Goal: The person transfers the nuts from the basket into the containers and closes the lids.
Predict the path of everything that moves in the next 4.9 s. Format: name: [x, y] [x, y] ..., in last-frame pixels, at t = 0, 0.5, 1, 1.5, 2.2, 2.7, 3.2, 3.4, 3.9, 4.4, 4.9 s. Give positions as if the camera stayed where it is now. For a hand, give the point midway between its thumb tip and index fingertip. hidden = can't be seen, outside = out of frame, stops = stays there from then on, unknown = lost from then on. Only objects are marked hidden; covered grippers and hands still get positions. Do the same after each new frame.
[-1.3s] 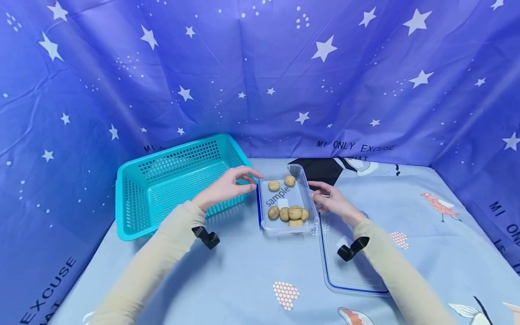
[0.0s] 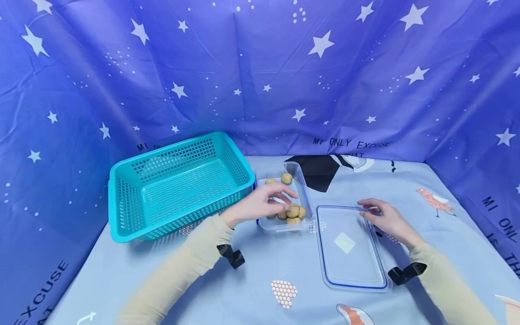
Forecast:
clear plastic lid with blue seal: [349, 246] [349, 246] [349, 246] [354, 237] [338, 207] [321, 193] [319, 165] [313, 157] [303, 181] [301, 190] [284, 192]
left hand: [297, 204] [322, 247] [322, 256] [338, 250] [313, 198] [296, 186] [287, 165] [281, 158] [278, 177] [279, 190] [266, 199]
right hand: [363, 208] [376, 223] [377, 229] [384, 226] [373, 200] [359, 189] [356, 168] [352, 168] [344, 185] [333, 189] [314, 191]

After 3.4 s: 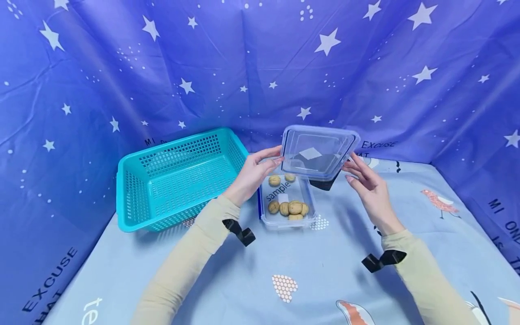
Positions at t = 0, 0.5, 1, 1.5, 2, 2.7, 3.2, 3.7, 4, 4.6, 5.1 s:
clear plastic lid with blue seal: [317, 153] [306, 178] [304, 186] [287, 189] [287, 190] [298, 190] stops
clear container with blue latches: [287, 197] [287, 197] [287, 197] [287, 197] [287, 196] [298, 197] stops
left hand: [285, 154] [281, 174] [282, 187] [270, 195] [269, 195] [278, 194] stops
right hand: [355, 166] [347, 183] [336, 187] [317, 189] [317, 189] [329, 190] [331, 188] [324, 186] stops

